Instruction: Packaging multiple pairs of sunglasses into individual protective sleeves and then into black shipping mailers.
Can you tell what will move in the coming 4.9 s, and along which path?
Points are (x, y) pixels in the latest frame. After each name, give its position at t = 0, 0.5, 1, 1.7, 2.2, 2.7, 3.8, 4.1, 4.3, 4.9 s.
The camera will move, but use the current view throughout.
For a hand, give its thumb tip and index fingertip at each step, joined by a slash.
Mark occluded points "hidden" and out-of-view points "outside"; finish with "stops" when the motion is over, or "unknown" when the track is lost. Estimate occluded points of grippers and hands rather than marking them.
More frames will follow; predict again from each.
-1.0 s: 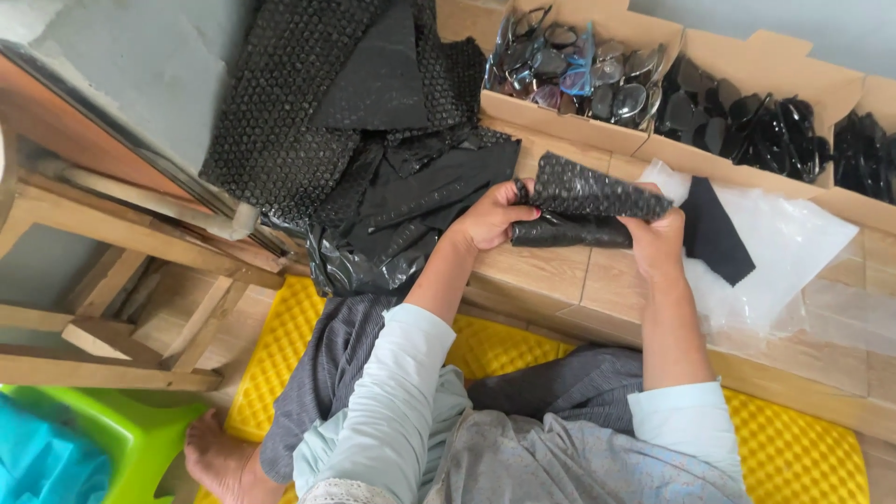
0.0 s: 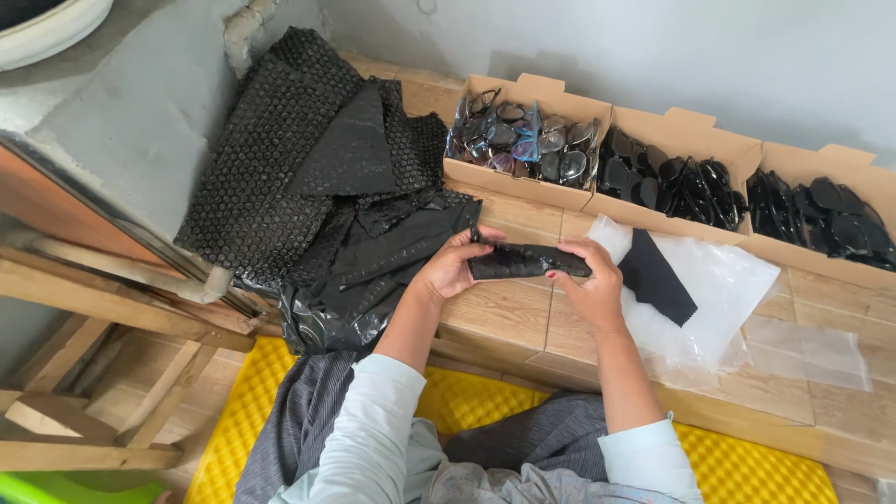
black bubble-wrapped bundle: (528, 262) (529, 260) (528, 266) (525, 265) (527, 266) (554, 265) (496, 240) stops
black plastic shipping mailer: hidden hidden hidden hidden hidden hidden (392, 305) (464, 284) (445, 290) (504, 204)
left hand: (493, 250)/(503, 236) (484, 235)/(489, 239) (499, 266)/(505, 242) (502, 251)/(509, 235) (501, 249)/(505, 236) (488, 223)/(506, 211) (491, 181)/(531, 160) (361, 281)/(398, 252) (385, 267)/(385, 239) (436, 343)/(409, 234)
right hand: (542, 269)/(559, 245) (557, 258)/(562, 260) (555, 259)/(561, 263) (551, 261)/(553, 254) (546, 265)/(550, 250) (561, 261)/(564, 257) (464, 308)/(471, 285) (499, 261)/(515, 223) (503, 254)/(510, 227) (554, 125)/(573, 82)

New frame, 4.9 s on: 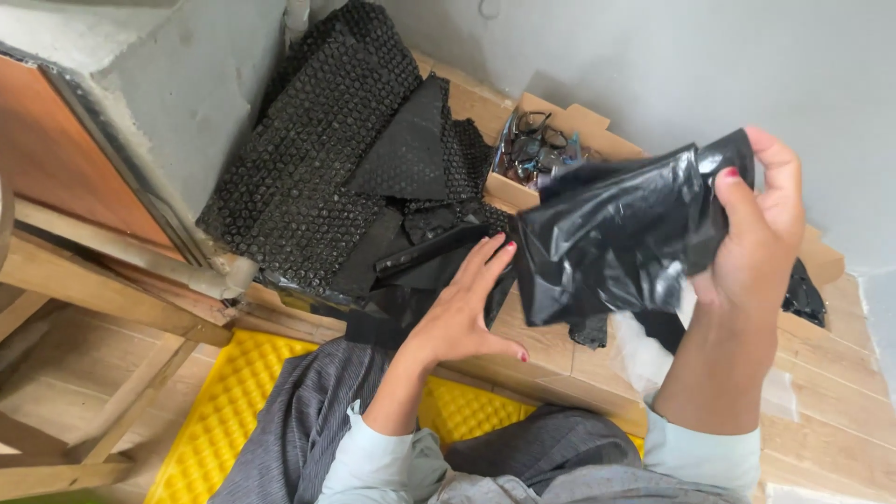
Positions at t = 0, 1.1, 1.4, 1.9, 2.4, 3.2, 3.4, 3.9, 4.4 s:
black plastic shipping mailer: (630, 235) (529, 303) (506, 349) (573, 263) (552, 279) (546, 300) (569, 335) (552, 333) (466, 250)
left hand: (525, 357)/(511, 246) (401, 370)/(497, 345) (404, 392)/(467, 394) (382, 236)/(417, 198) (472, 268)/(468, 248) (491, 266)/(493, 267) (528, 328)/(540, 344) (481, 302)/(495, 279) (404, 244)/(358, 209)
right hand: (712, 177)/(737, 142) (649, 261)/(577, 238) (567, 299)/(579, 247) (629, 303)/(695, 294) (621, 332)/(630, 300) (652, 344)/(656, 316) (656, 296)/(656, 266) (669, 235)/(662, 240) (627, 295)/(622, 275)

